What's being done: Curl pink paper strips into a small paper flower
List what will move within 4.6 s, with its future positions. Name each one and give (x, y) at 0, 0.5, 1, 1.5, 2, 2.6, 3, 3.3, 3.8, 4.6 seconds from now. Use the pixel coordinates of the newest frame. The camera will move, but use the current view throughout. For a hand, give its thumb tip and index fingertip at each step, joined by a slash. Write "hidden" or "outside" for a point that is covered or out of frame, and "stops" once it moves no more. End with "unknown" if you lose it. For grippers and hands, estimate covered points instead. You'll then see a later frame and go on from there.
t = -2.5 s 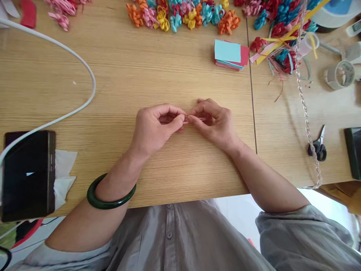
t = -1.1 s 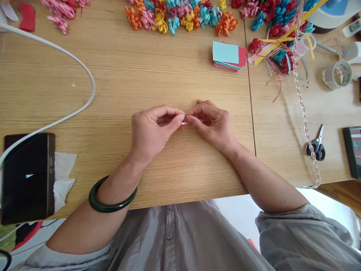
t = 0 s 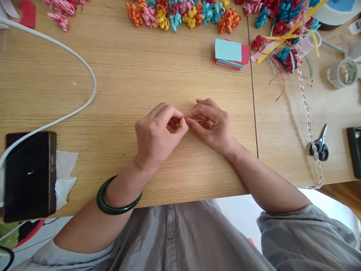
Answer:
pink paper strip: (185, 118) (188, 115) (188, 118) (185, 115) (186, 117) (186, 112) (190, 113) (188, 114) (187, 116) (186, 117)
left hand: (182, 120)/(184, 123) (186, 111)/(189, 112) (187, 116)/(187, 116) (185, 107)/(186, 111) (184, 116)/(188, 115) (183, 109)/(189, 106) (187, 114)/(194, 112) (184, 114)/(190, 115) (182, 115)/(188, 118) (180, 114)/(186, 117)
right hand: (182, 121)/(186, 124) (189, 113)/(190, 116) (186, 117)/(186, 120) (190, 114)/(190, 116) (187, 116)/(187, 118) (191, 111)/(190, 114) (189, 114)/(188, 115) (188, 116)/(186, 116) (188, 116)/(187, 119) (187, 117)/(187, 120)

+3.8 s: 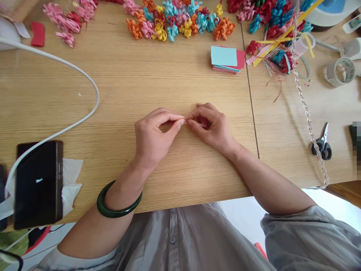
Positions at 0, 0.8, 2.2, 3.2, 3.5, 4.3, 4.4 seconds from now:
pink paper strip: (186, 120) (185, 122) (186, 122) (182, 128) (192, 122) (187, 114) (186, 114)
left hand: (181, 120)/(187, 122) (180, 119)/(185, 122) (182, 123)/(184, 125) (187, 124)/(188, 105) (189, 116)/(180, 99) (199, 121)/(196, 124) (196, 117)/(194, 125)
right hand: (188, 121)/(186, 123) (187, 121)/(187, 125) (187, 122)/(186, 124) (181, 131)/(184, 132) (189, 114)/(192, 123) stops

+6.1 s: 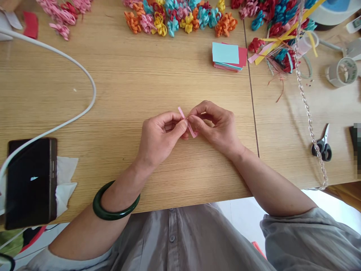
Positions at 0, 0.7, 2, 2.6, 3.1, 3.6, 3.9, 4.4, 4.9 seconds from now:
pink paper strip: (187, 122) (187, 123) (182, 114) (183, 121) (186, 118) (186, 113) (189, 119) (180, 109) (189, 120)
left hand: (188, 121)/(190, 128) (187, 118)/(189, 130) (186, 114)/(185, 122) (191, 120)/(187, 119) (193, 124)/(191, 117) (195, 120)/(194, 124) (191, 119)/(194, 125) (190, 114)/(190, 121) (190, 119)/(189, 121)
right hand: (184, 117)/(190, 121) (183, 120)/(190, 123) (181, 121)/(187, 125) (184, 116)/(191, 130) (188, 113)/(190, 125) (189, 113)/(190, 120) (191, 114)/(189, 119) (187, 116)/(186, 119) (188, 114)/(185, 115)

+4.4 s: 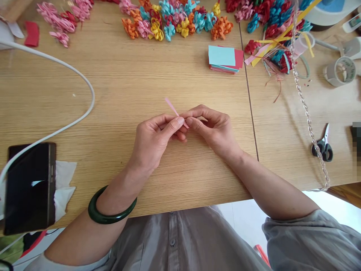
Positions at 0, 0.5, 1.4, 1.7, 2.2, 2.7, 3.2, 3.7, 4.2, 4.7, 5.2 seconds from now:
pink paper strip: (176, 112) (186, 123) (181, 117) (180, 119) (183, 121) stops
left hand: (187, 116)/(186, 124) (186, 121)/(186, 123) (196, 128)/(192, 123) (174, 109)/(179, 115) (183, 118)/(186, 124) (183, 118)/(184, 124) (183, 117)/(185, 123) (183, 121)/(184, 123) (180, 123)/(184, 122) (177, 120)/(182, 121) (182, 122)/(184, 121)
right hand: (183, 118)/(183, 122) (184, 117)/(182, 118) (184, 122)/(182, 125) (185, 123)/(190, 127) (178, 124)/(186, 123) (181, 122)/(186, 126) (181, 120)/(187, 125) (180, 123)/(184, 125) (184, 123)/(186, 125) (183, 122)/(184, 126) (185, 121)/(186, 126)

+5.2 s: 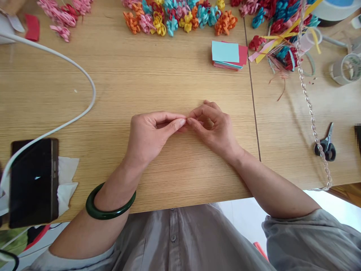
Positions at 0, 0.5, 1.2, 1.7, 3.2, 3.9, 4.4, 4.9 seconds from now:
left hand: (185, 119)/(187, 119) (183, 118)/(185, 120) (182, 120)/(185, 122) (182, 117)/(187, 118) (183, 116)/(187, 115) (179, 122)/(182, 126) (186, 116)/(188, 115) (185, 120)/(188, 120)
right hand: (187, 118)/(188, 124) (184, 120)/(186, 125) (185, 120)/(188, 126) (187, 118)/(188, 124) (190, 116)/(188, 121) (184, 123)/(185, 130) (189, 118)/(189, 123) (187, 119)/(186, 125)

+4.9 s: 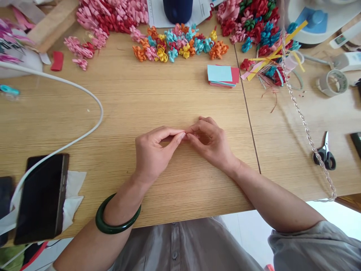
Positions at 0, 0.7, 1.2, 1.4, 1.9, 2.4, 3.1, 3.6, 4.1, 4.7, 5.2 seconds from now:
left hand: (185, 134)/(188, 135) (186, 133)/(186, 131) (181, 134)/(188, 135) (184, 134)/(191, 130) (187, 134)/(190, 130) (183, 132)/(186, 134) (184, 133)/(188, 133) (184, 134)/(185, 134) (185, 135)/(185, 135) (185, 139)/(184, 139) (183, 140)/(179, 138)
right hand: (187, 133)/(186, 138) (188, 132)/(188, 137) (187, 133)/(187, 139) (190, 131)/(189, 135) (189, 132)/(188, 137) (185, 134)/(185, 136) (186, 133)/(186, 136) (187, 134)/(184, 135) (188, 134)/(185, 139) (188, 137)/(183, 141) (178, 144)/(182, 143)

